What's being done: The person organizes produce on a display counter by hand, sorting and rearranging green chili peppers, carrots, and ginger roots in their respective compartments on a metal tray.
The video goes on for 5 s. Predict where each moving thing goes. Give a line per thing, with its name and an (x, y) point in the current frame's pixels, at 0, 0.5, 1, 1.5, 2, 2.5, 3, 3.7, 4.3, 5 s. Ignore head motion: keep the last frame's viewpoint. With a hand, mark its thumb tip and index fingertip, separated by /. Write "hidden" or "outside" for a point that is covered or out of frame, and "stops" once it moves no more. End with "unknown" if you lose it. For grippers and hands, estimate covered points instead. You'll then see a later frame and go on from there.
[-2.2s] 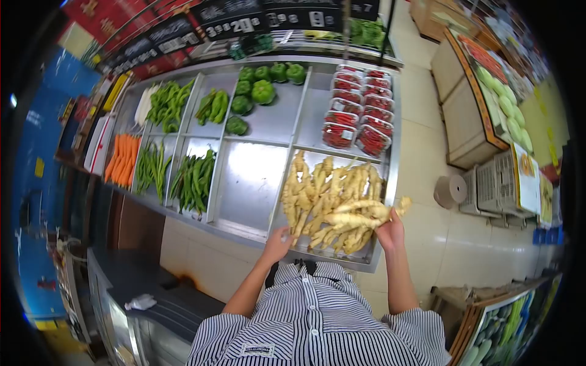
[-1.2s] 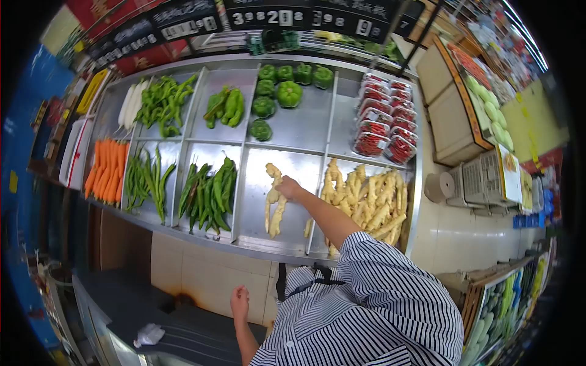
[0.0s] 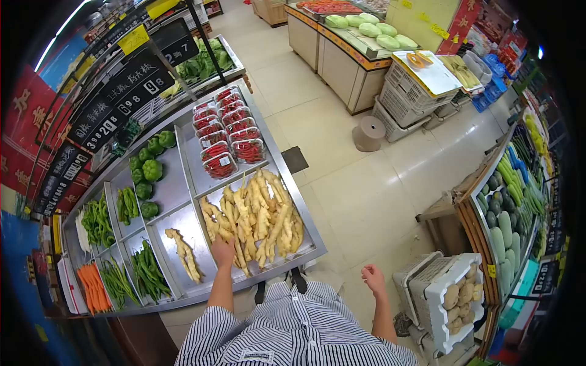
chunky branched ginger root: hidden (228, 245) (215, 258) (171, 286) (180, 273) (195, 256) stops
left hand: (234, 239)/(220, 236) (236, 245)/(223, 244) (214, 259)/(212, 251) (173, 290)/(170, 279) (182, 277)/(179, 267) (194, 261)/(191, 252) (194, 293)/(190, 285) (203, 281)/(201, 274) (258, 225)/(234, 210) (206, 220)/(204, 216)
right hand: (363, 269)/(363, 268) (346, 258)/(350, 254) (275, 260)/(282, 254) (230, 233)/(240, 214) (234, 230)/(240, 220) (279, 256)/(287, 250) (188, 257)/(186, 250) (211, 260)/(213, 253) (336, 300)/(339, 301) (322, 252)/(324, 252)

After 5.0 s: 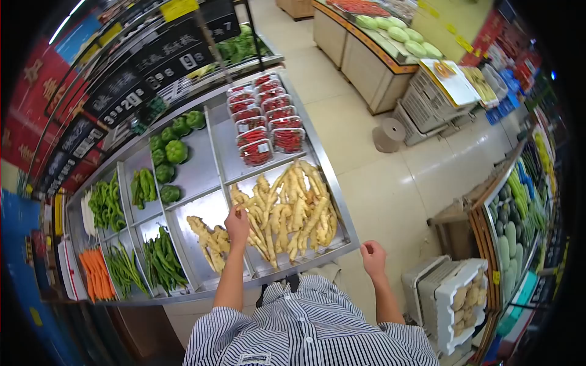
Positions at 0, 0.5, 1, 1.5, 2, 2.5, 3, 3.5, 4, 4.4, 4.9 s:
small ginger piece: (244, 207) (201, 253) (204, 245) (208, 246) (208, 246) (208, 246) hidden hidden hidden hidden hidden
ginger root with thin stalk: hidden (277, 208) (277, 208) (278, 215) (277, 217) (272, 222) (280, 250) (219, 257) (209, 248) (213, 240) (215, 238)
two-pronged ginger root: hidden hidden hidden hidden hidden hidden hidden hidden (287, 216) (286, 219) (296, 224)
left hand: (243, 208)/(239, 204) (198, 263)/(194, 258) (205, 260)/(200, 254) (209, 270)/(206, 261) (211, 278)/(208, 272) (224, 271)/(221, 266) (270, 242)/(274, 242) (220, 261)/(221, 257) (209, 258)/(208, 252) (214, 247)/(211, 241) (218, 248)/(211, 242)
right hand: (362, 246)/(364, 246) (272, 225)/(274, 207) (272, 231)/(273, 213) (262, 232)/(266, 215) (258, 230)/(261, 216) (267, 220)/(264, 212) (278, 257)/(279, 246) (284, 233)/(292, 211) (296, 217)/(312, 199) (288, 216)/(297, 208) (297, 223)/(300, 215)

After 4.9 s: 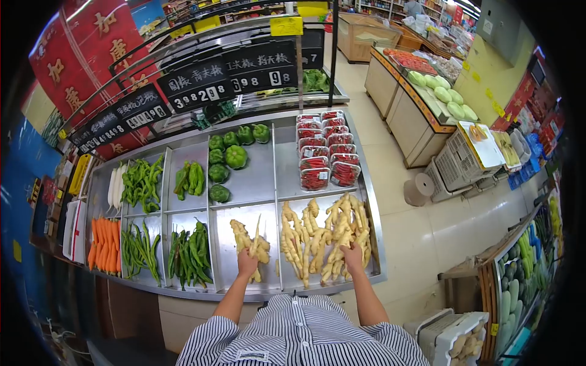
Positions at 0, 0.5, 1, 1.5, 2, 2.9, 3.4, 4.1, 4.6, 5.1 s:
two-pronged ginger root: (338, 249) (323, 246) (240, 247) (236, 241) stops
thick ginger cluster: hidden hidden hidden hidden (315, 245) (327, 241) (323, 245) (242, 263) (209, 283) (239, 261)
left hand: (256, 256)/(249, 249) (256, 256)/(245, 247) (230, 294)/(224, 286) (224, 306)/(223, 301) (261, 286)/(259, 281) (327, 248)/(312, 240) (327, 249)/(314, 240) (240, 268)/(234, 254) (217, 286)/(212, 279) (239, 259)/(236, 252)
right hand: (341, 248)/(344, 241) (328, 262)/(328, 251) (237, 250)/(238, 246) (234, 254)/(236, 242) (275, 252)/(278, 241) (389, 273)/(391, 270) (377, 266)/(380, 263) (323, 251)/(336, 236) (314, 246)/(325, 234) (327, 247)/(336, 229)

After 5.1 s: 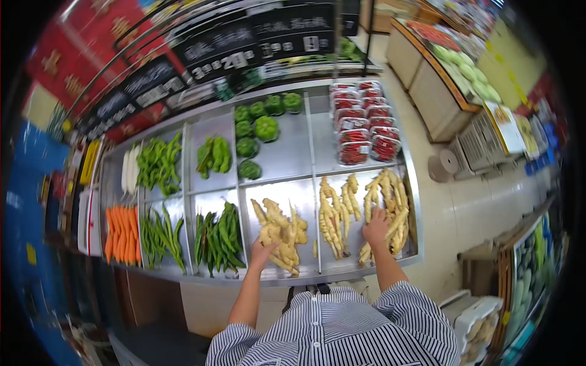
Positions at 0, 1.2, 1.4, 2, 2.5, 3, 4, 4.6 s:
thick ginger cluster: (277, 245) (284, 233) (283, 231) (283, 231) hidden hidden hidden hidden
branched ginger root: (395, 226) (393, 225) (386, 228) (329, 230) (280, 232) stops
small knobby ginger root: (372, 194) (372, 194) (372, 194) (372, 194) (372, 194) (372, 194) (372, 194) (342, 245)
left hand: (277, 243)/(272, 235) (288, 241)/(272, 230) (288, 241)/(272, 229) (283, 249)/(269, 237) (248, 300)/(238, 295) (286, 276)/(281, 269) (370, 215)/(368, 207) (349, 249)/(345, 244)
right hand: (368, 226)/(377, 207) (373, 222)/(377, 214) (383, 224)/(391, 213) (321, 221)/(329, 203) (257, 216)/(260, 205) (287, 222)/(289, 209) (432, 283)/(432, 282) (387, 219)/(387, 214)

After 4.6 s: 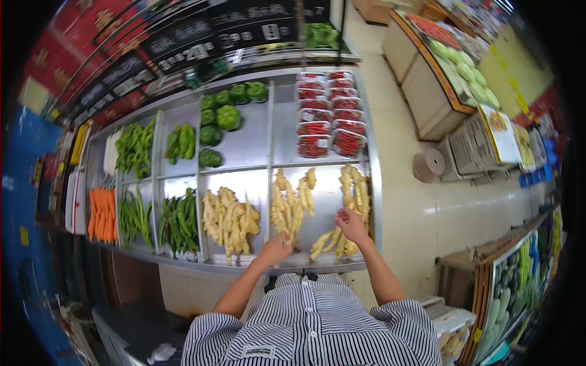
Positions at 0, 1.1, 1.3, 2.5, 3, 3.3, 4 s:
small knobby ginger root: (285, 242) (196, 224) (202, 217) (199, 217) (199, 217) hidden hidden
large long-fingered ginger cluster: (285, 206) (285, 206) (284, 218) (274, 221) (256, 218) (216, 219) (213, 221)
left hand: (290, 247)/(288, 241) (203, 243)/(205, 239) (208, 238)/(210, 233) (220, 257)/(212, 246) (221, 253)/(213, 240) (216, 234)/(215, 224) (205, 222)/(204, 220)
right hand: (336, 220)/(338, 214) (270, 214)/(281, 196) (275, 219)/(289, 201) (272, 219)/(287, 208) (254, 223)/(269, 198) (212, 226)/(223, 201) (212, 213)/(224, 201)

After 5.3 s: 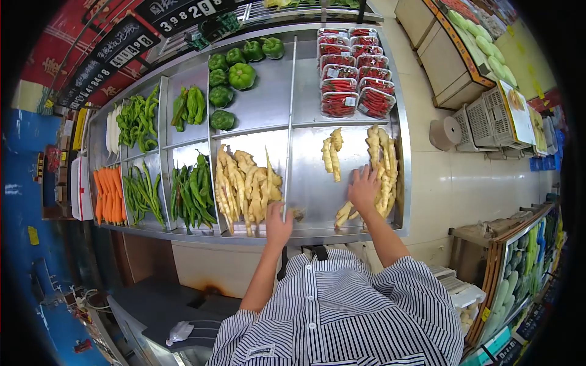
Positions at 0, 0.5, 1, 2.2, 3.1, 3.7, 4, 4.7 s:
thin ginger stick: hidden hidden hidden (378, 201) (401, 226) (295, 201) (280, 174) (279, 176)
long ginger root: (385, 165) (385, 165) (385, 165) (385, 165) (381, 184) (247, 231) (222, 244) (238, 175)
left hand: (292, 213)/(285, 203) (307, 196)/(298, 176) (292, 196)/(283, 178) (359, 196)/(357, 184) (377, 203)/(369, 191) (241, 260)/(242, 247) (226, 271)/(227, 261) (237, 190)/(232, 184)
right hand: (354, 185)/(358, 172) (374, 186)/(377, 171) (370, 189)/(385, 170) (384, 204)/(397, 194) (415, 216)/(421, 211) (292, 188)/(303, 172) (276, 157)/(284, 146) (342, 218)/(350, 211)

